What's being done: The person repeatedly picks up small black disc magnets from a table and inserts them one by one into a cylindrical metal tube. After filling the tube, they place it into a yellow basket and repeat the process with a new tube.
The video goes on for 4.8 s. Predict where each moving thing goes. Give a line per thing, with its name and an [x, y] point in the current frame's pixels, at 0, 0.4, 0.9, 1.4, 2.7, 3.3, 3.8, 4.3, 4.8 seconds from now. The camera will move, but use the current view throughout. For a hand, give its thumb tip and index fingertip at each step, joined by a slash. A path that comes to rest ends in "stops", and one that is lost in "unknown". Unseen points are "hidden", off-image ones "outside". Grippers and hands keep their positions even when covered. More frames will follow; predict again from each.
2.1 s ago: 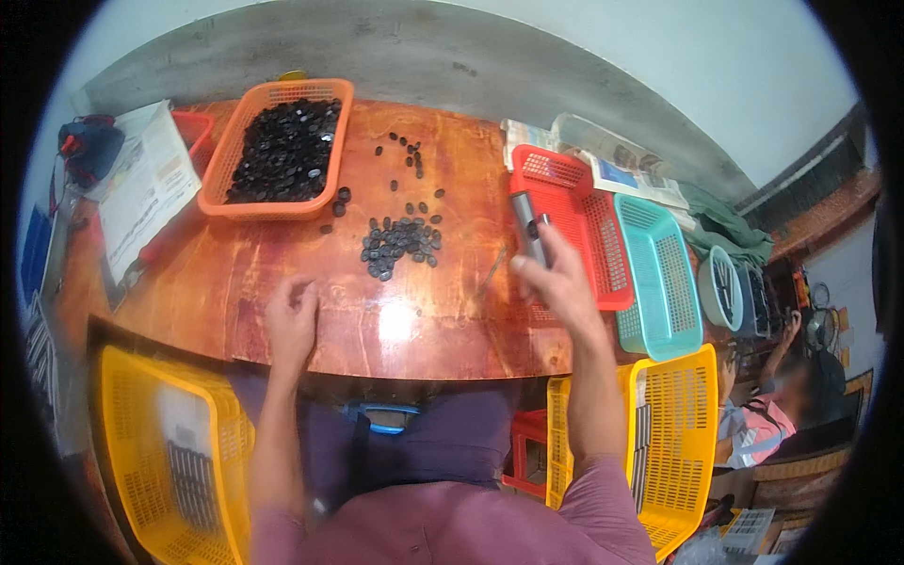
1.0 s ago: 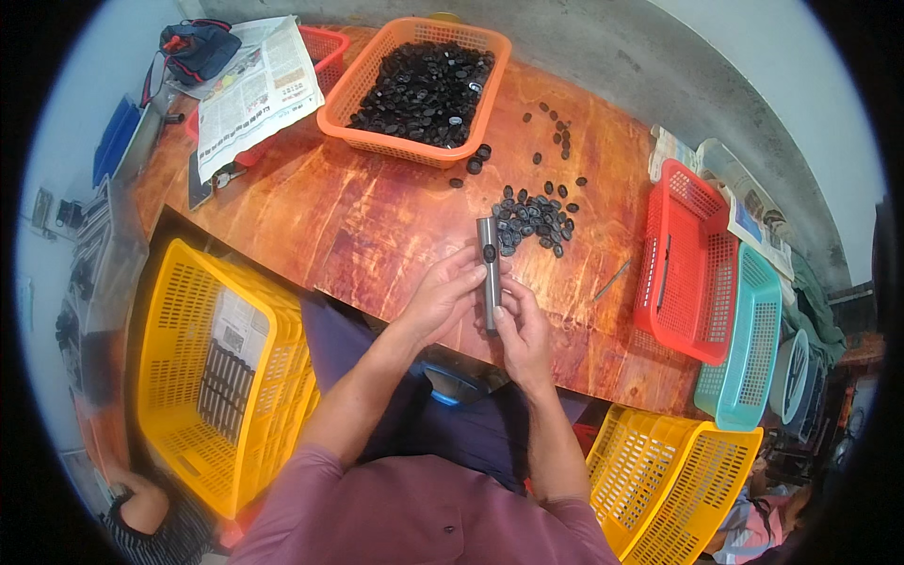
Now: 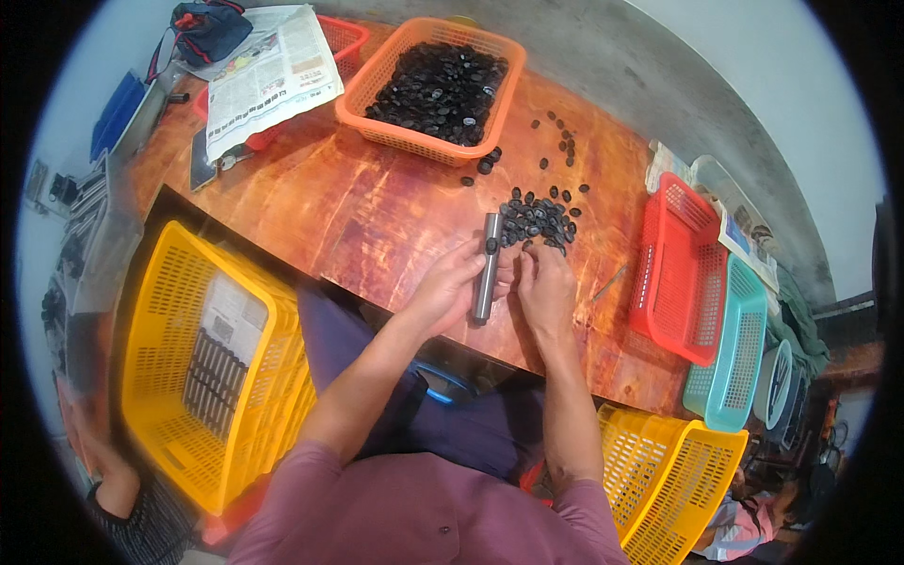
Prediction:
gray metal tube: [487, 267] [488, 269] [489, 269] [492, 273] [494, 351] [497, 351] [473, 334] [463, 321] [470, 316]
small black oval disc: [527, 246] [523, 263] [522, 268] [512, 262] hidden hidden hidden hidden hidden
left hand: [484, 254]/[499, 239] [484, 255]/[498, 239] [486, 257]/[501, 243] [491, 259]/[506, 240] [504, 315]/[519, 340] [510, 324]/[517, 350] [481, 300]/[495, 318] [470, 293]/[485, 293] [469, 291]/[486, 295]
right hand: [526, 256]/[530, 252] [541, 264]/[545, 254] [524, 275]/[532, 260] [515, 276]/[521, 256] [520, 306]/[519, 291] [524, 310]/[528, 291] [687, 447]/[646, 448] [729, 519]/[639, 564] [720, 527]/[629, 558]

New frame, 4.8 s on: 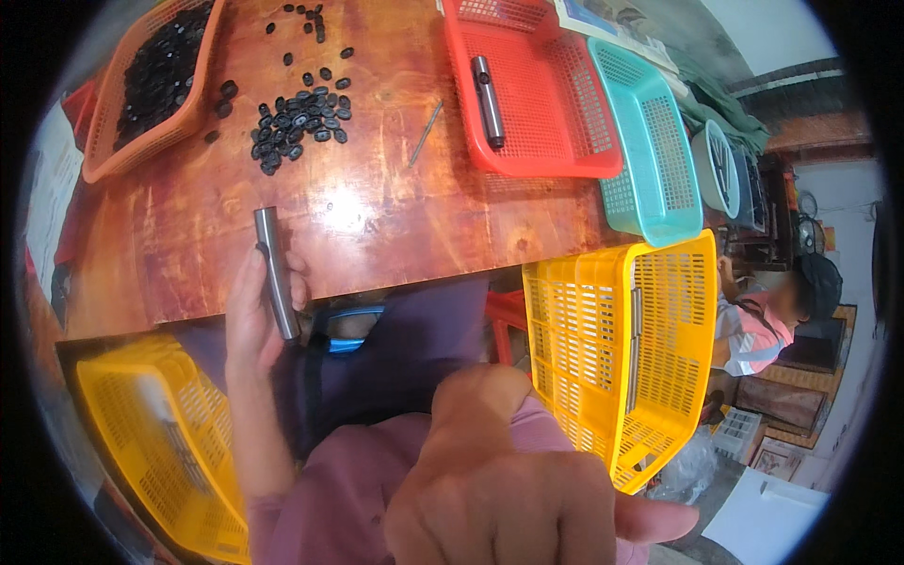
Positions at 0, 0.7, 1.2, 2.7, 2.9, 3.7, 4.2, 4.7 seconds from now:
gray metal tube: [277, 273] [287, 287] [299, 281] [292, 240] [292, 240] [311, 237] [316, 241] [323, 236]
left hand: [257, 249]/[282, 239] [269, 252]/[308, 261] [294, 249]/[319, 251] [313, 243]/[307, 213] [313, 245]/[307, 215] [315, 253]/[304, 219] [317, 260]/[306, 222] [324, 251]/[310, 225]
right hand: [701, 506]/outside [345, 227]/[348, 259] [345, 232]/[351, 264] [345, 222]/[336, 204] [346, 224]/[338, 206] [312, 165]/[323, 165] [311, 174]/[320, 171] [316, 165]/[324, 165]

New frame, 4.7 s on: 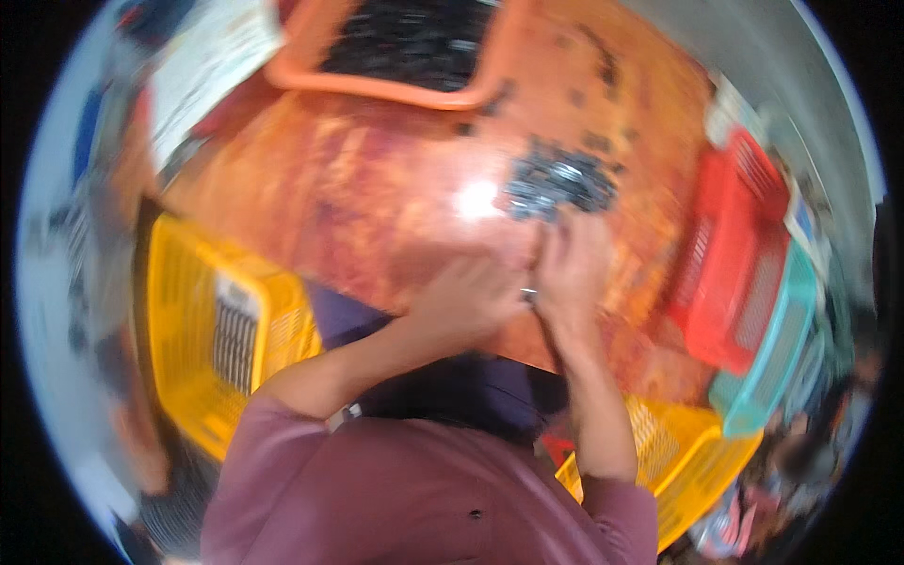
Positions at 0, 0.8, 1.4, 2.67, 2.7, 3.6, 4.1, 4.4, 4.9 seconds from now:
gray metal tube: [525, 294] [194, 283] [278, 324] [298, 330] [298, 328] [289, 334] hidden hidden hidden
left hand: [517, 305]/[519, 276] [192, 275]/[191, 265] [285, 324]/[279, 328] [300, 336]/[300, 339] [300, 335]/[301, 338] [295, 335]/[292, 338] [241, 311]/[231, 309] [185, 263]/[173, 254] outside
right hand: [556, 227]/[561, 230] [636, 200]/[625, 206] [641, 197]/[645, 201] [619, 196]/[642, 199] [620, 196]/[642, 198] [614, 204]/[631, 211] [577, 232]/[587, 232] [568, 290]/[577, 287] [712, 350]/[719, 346]

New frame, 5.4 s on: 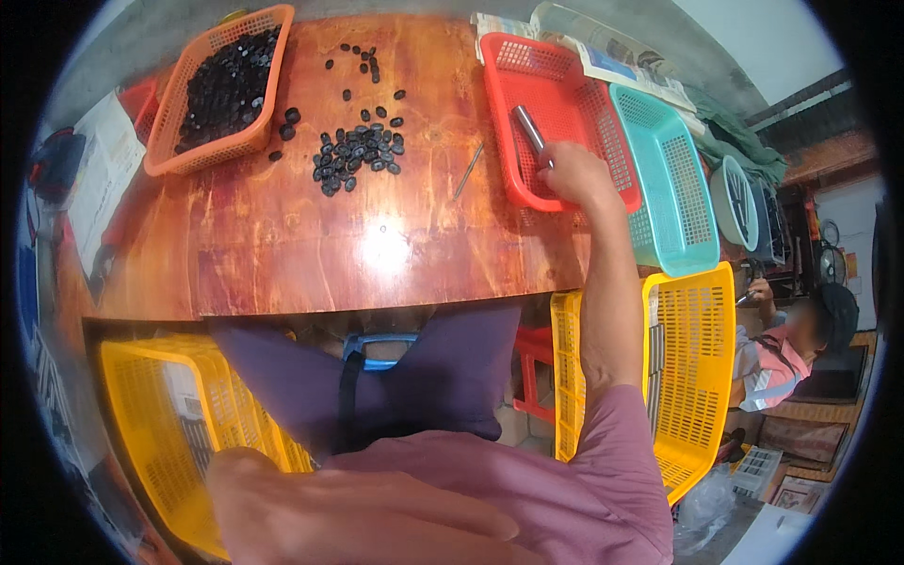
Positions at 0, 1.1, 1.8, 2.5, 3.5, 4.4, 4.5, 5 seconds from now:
gray metal tube: [537, 141] [350, 234] [330, 232] [333, 232] [335, 229] [337, 235] [339, 234] [345, 238]
small black oval disc: hidden hidden [360, 184] [358, 185] hidden [379, 204] [380, 204] [340, 215]
left hand: outside [359, 236]/[355, 205] [323, 224]/[339, 197] stops
right hand: [551, 170]/[547, 162] [364, 273]/[372, 250] [363, 192]/[372, 174] [377, 188]/[380, 171] [374, 202]/[369, 186] [386, 209]/[386, 191] [385, 207]/[384, 190] [346, 226]/[342, 207]

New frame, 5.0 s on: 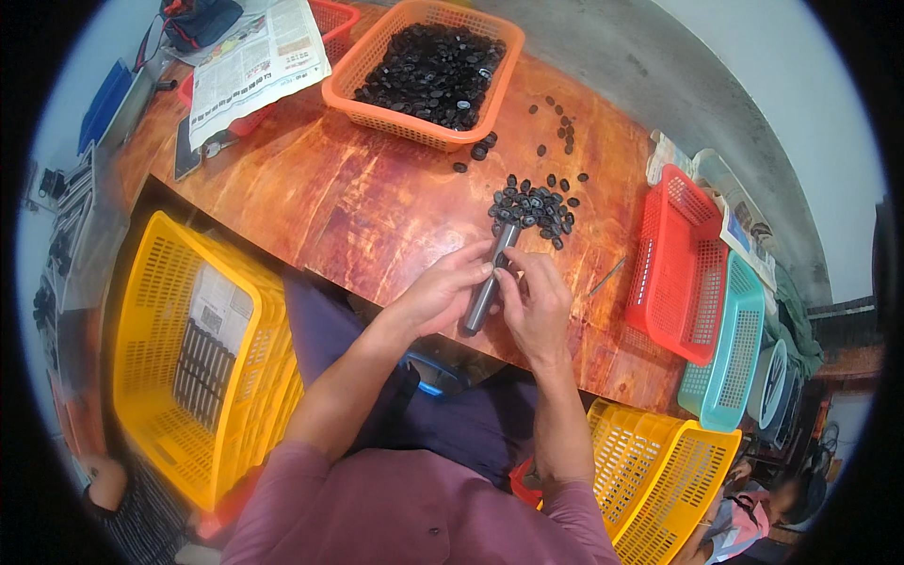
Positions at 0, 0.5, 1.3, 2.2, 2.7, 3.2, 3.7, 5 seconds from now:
gray metal tube: [492, 280] [476, 338] [485, 378] [491, 359] [481, 363] [495, 346] [490, 293] [483, 298]
small black oval disc: [501, 260] hidden hidden hidden hidden [501, 339] hidden hidden
left hand: [487, 260]/[504, 240] [474, 329]/[497, 312] [490, 342]/[512, 360] [496, 342]/[508, 355] [488, 336]/[498, 365] [496, 343]/[505, 347] [488, 312]/[493, 289] [490, 315]/[501, 290]
right hand: [502, 273]/[510, 255] [510, 325]/[518, 298] [505, 340]/[500, 336] [522, 326]/[510, 325] [506, 336]/[502, 333] [530, 327]/[517, 320] [526, 296]/[525, 283] [528, 263]/[532, 266]

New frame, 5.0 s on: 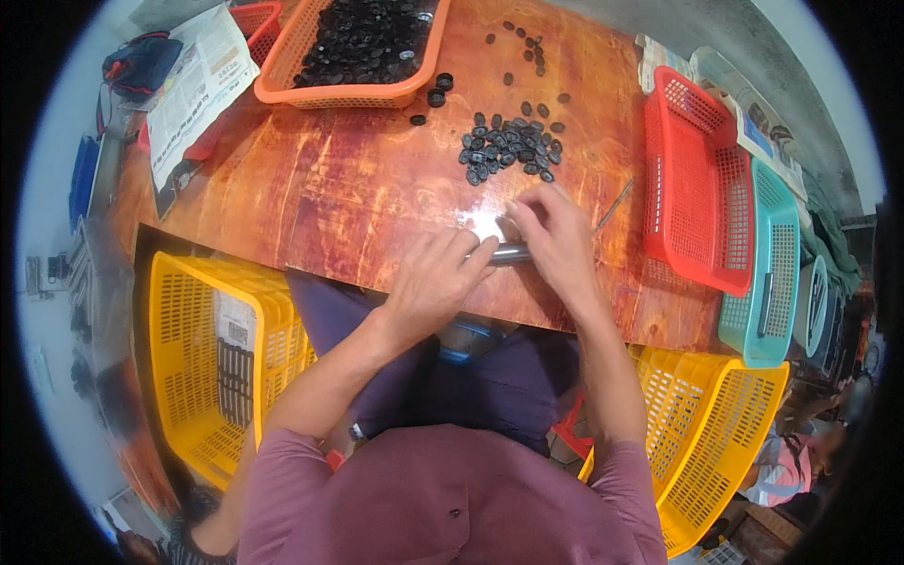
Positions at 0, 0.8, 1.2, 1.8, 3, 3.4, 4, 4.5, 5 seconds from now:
gray metal tube: [475, 256] [496, 265] [498, 269] [461, 246] [184, 340] [262, 373] [302, 400] [309, 398] [308, 397]
left hand: [487, 273]/[492, 243] [482, 279]/[489, 247] [485, 289]/[494, 253] [462, 243]/[471, 215] [176, 331]/[160, 333] [266, 375]/[260, 373] [305, 415]/[301, 412] [311, 406]/[305, 403] [311, 407]/[302, 410]
right hand: [517, 207]/[524, 210] [513, 203]/[517, 206] [513, 208]/[518, 209] [554, 186]/[542, 191] [563, 170]/[560, 186] [561, 172]/[569, 191] [577, 163]/[590, 173] [566, 167]/[586, 169] [562, 169]/[581, 171]

